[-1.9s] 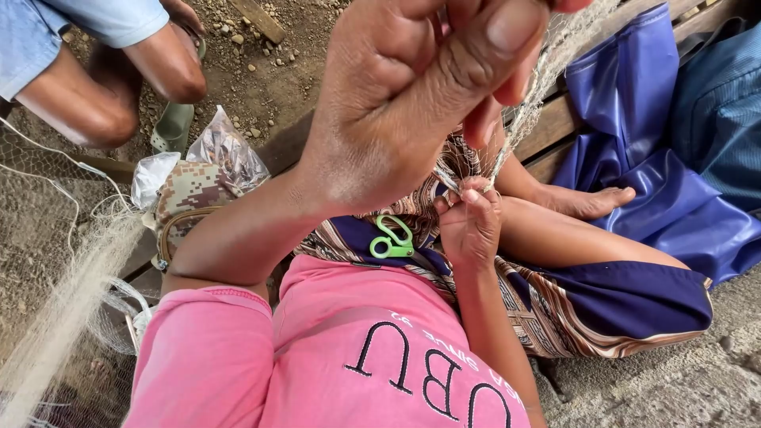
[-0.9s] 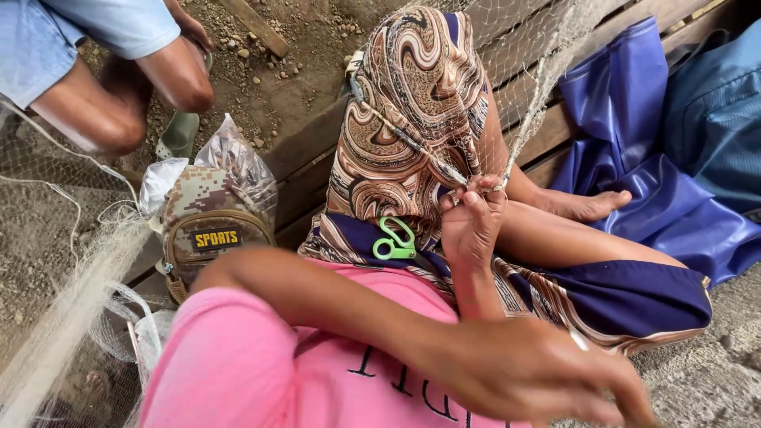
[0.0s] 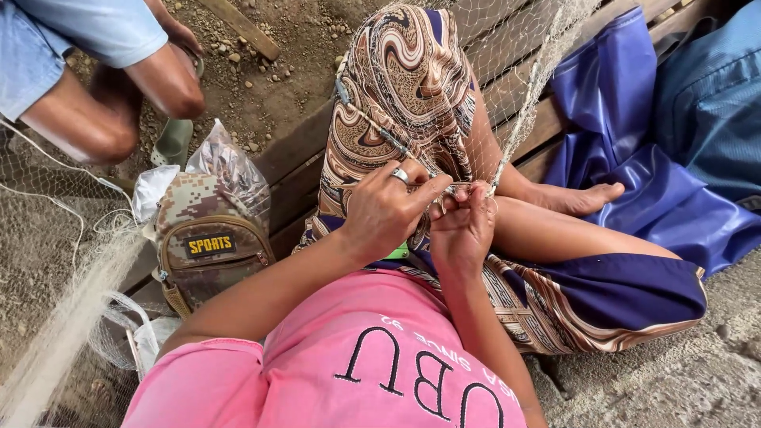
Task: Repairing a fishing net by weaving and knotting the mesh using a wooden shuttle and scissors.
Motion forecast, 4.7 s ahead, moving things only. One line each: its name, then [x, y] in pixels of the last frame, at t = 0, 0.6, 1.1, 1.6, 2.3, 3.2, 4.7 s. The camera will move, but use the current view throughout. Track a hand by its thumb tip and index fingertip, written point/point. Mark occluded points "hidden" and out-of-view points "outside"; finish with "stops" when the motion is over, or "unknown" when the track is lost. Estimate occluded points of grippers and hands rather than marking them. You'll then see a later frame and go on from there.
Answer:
wooden netting shuttle: hidden hidden hidden [539, 211] [401, 158] hidden hidden
fishing net with weighted rope: [522, 121] [522, 122] [522, 123] [520, 115] [520, 120] [512, 129] [503, 76]
left hand: [426, 191]/[451, 180] [429, 190]/[450, 181] [441, 195]/[457, 183] [518, 208]/[526, 202] [460, 225]/[473, 226] [550, 424]/outside [565, 285]/[581, 283]
right hand: [484, 191]/[472, 189] [483, 191]/[472, 190] [485, 191]/[471, 198] [481, 190]/[472, 192] [489, 198]/[475, 186] [467, 203]/[463, 201] [482, 168]/[476, 159]

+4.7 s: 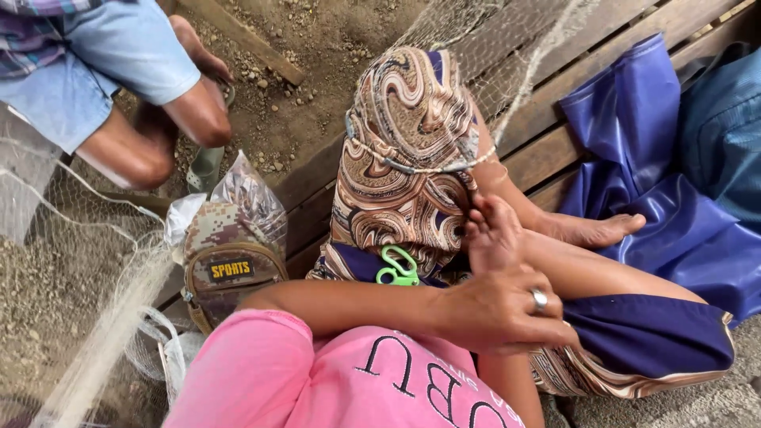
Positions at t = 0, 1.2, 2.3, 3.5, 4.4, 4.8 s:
green-handled scissors: [400, 270] [409, 259] [480, 185] [389, 260] [373, 256] [373, 256]
wooden netting shuttle: hidden [548, 142] [562, 164] [541, 168] [296, 166] [306, 160]
fishing net with weighted rope: [505, 119] [516, 59] [516, 59] [516, 59] [505, 74] [556, 98]
left hand: [559, 340]/[576, 338] [386, 250]/[389, 247] [474, 209]/[484, 205] [369, 254]/[375, 255] [376, 159]/[390, 133] [383, 163]/[398, 141]
right hand: [487, 206]/[482, 195] [510, 133]/[506, 125] [524, 149]/[520, 145] [522, 154]/[520, 140] [522, 113]/[509, 123] [555, 142]/[530, 126]

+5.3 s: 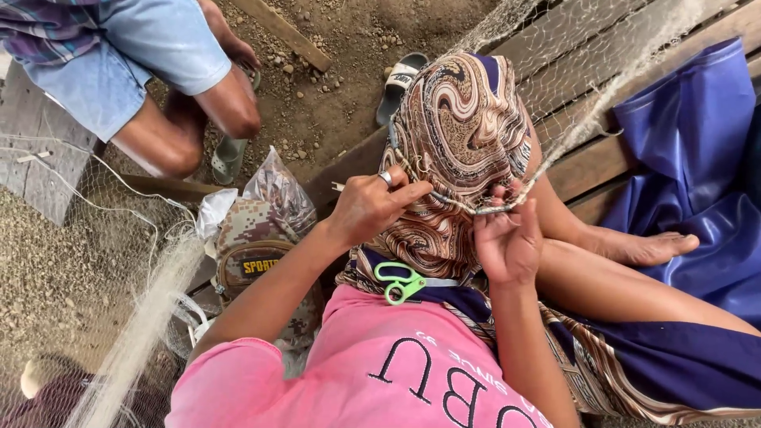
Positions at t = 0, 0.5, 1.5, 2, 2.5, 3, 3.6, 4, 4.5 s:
green-handled scissors: [410, 283] [410, 283] [410, 283] [416, 280] [422, 284] [417, 286] [393, 286] [387, 182] [384, 196]
wooden netting shuttle: [340, 187] [348, 183] [350, 182] [367, 267] [369, 278] [367, 283] [354, 275] [360, 220] [386, 251]
fishing net with weighted rope: [565, 140] [581, 139] [563, 133] [560, 132] [563, 133] [556, 132] [554, 126] [564, 139] [548, 142]
left hand: [410, 196]/[432, 188] [422, 194]/[440, 179] [421, 185]/[446, 177] [404, 285]/[407, 285] [411, 292]/[413, 291] [390, 286]/[398, 288] [376, 294]/[376, 286] [390, 195]/[394, 184] [391, 204]/[405, 211]
right hand: [531, 201]/[521, 190] [557, 207]/[548, 199] [480, 197]/[520, 175] [481, 198]/[527, 181] [480, 188]/[529, 168] [476, 192]/[524, 171] [481, 182]/[532, 163] [482, 206]/[539, 180] [485, 219]/[504, 189]

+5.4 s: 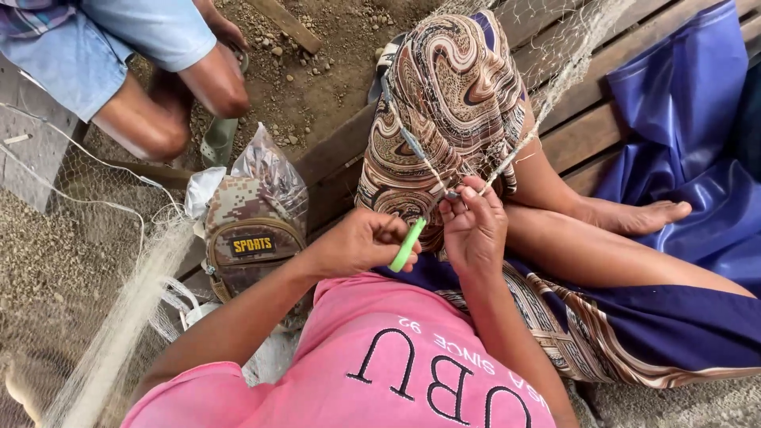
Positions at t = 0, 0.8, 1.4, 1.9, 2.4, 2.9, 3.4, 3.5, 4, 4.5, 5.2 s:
green-handled scissors: [413, 238] [431, 224] [438, 208] [432, 204] [432, 219] [436, 198] [439, 180] [444, 180] [447, 192] [404, 249] [398, 251]
wooden netting shuttle: [386, 244] [408, 227] [410, 211] [405, 204] [401, 218] [381, 209] [373, 194] [377, 193] [365, 195] [345, 250] [376, 222]
left hand: [418, 257]/[418, 251] [420, 243]/[395, 246] [422, 225]/[392, 226] [406, 221]/[388, 223] [401, 236]/[389, 238] [409, 223]/[396, 216] [407, 183]/[405, 194] [411, 180]/[408, 193] [411, 195]/[410, 204] [383, 257]/[384, 263] [431, 245]/[424, 205]
right hand: [468, 191]/[470, 181] [472, 188]/[472, 183] [474, 186]/[472, 182] [480, 185]/[481, 181] [497, 182]/[487, 180] [503, 183]/[490, 181] [495, 184]/[486, 183] [495, 184]/[486, 183] [499, 187]/[490, 184] [492, 178]/[497, 170] [483, 181]/[494, 165]

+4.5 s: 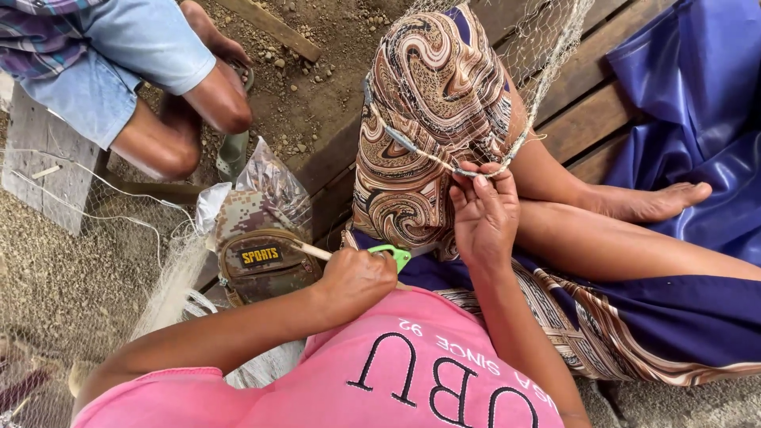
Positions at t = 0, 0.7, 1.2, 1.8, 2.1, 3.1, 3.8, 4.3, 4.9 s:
green-handled scissors: [392, 256] [383, 261] [374, 265] stops
wooden netting shuttle: [339, 259] [361, 231] [359, 177] [389, 177] [471, 204] [539, 277] [547, 289] [555, 294] [569, 304]
fishing net with weighted rope: [534, 107] [532, 109] [528, 109] [529, 111] [529, 110] [521, 117] stops
left hand: [377, 264]/[379, 270] [418, 250]/[410, 210] [413, 167]/[418, 169] [458, 197]/[464, 177] [503, 234]/[509, 235] [569, 310]/[572, 316] [580, 317]/[579, 322] [595, 319]/[589, 325] [620, 337]/[607, 337]
right hand: [480, 177]/[485, 169] [471, 181]/[483, 163] [466, 182]/[468, 176] [464, 187]/[474, 180] [466, 189]/[475, 175] [464, 175]/[476, 173] [466, 172]/[478, 165] [464, 175]/[481, 170] [463, 178]/[477, 170]

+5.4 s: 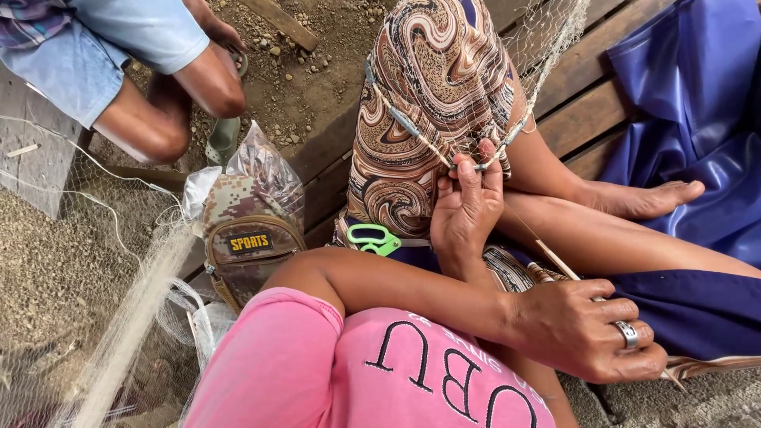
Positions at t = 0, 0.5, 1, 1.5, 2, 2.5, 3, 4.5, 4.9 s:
wooden netting shuttle: [601, 304] [604, 310] [362, 172] [396, 163] [386, 154] [374, 144] [397, 303] [344, 191] [351, 191]
fishing net with weighted rope: [533, 97] [533, 96] [539, 94] [543, 89] [546, 79] [536, 83] [530, 84] [540, 101] [543, 99]
left hand: [661, 350]/[640, 349] [670, 360]/[646, 355] [412, 167]/[427, 156] [432, 167]/[448, 164] [488, 153]/[478, 146] [439, 180]/[441, 185] [424, 335]/[448, 331] [417, 185]/[420, 171] [406, 181]/[429, 176]
right hand: [464, 161]/[487, 142] [462, 161]/[485, 140] [461, 169]/[480, 141] [463, 168]/[484, 140] [458, 167]/[492, 129] [446, 167]/[473, 124] [440, 173]/[465, 126] [456, 187]/[479, 155] [456, 185]/[485, 155]

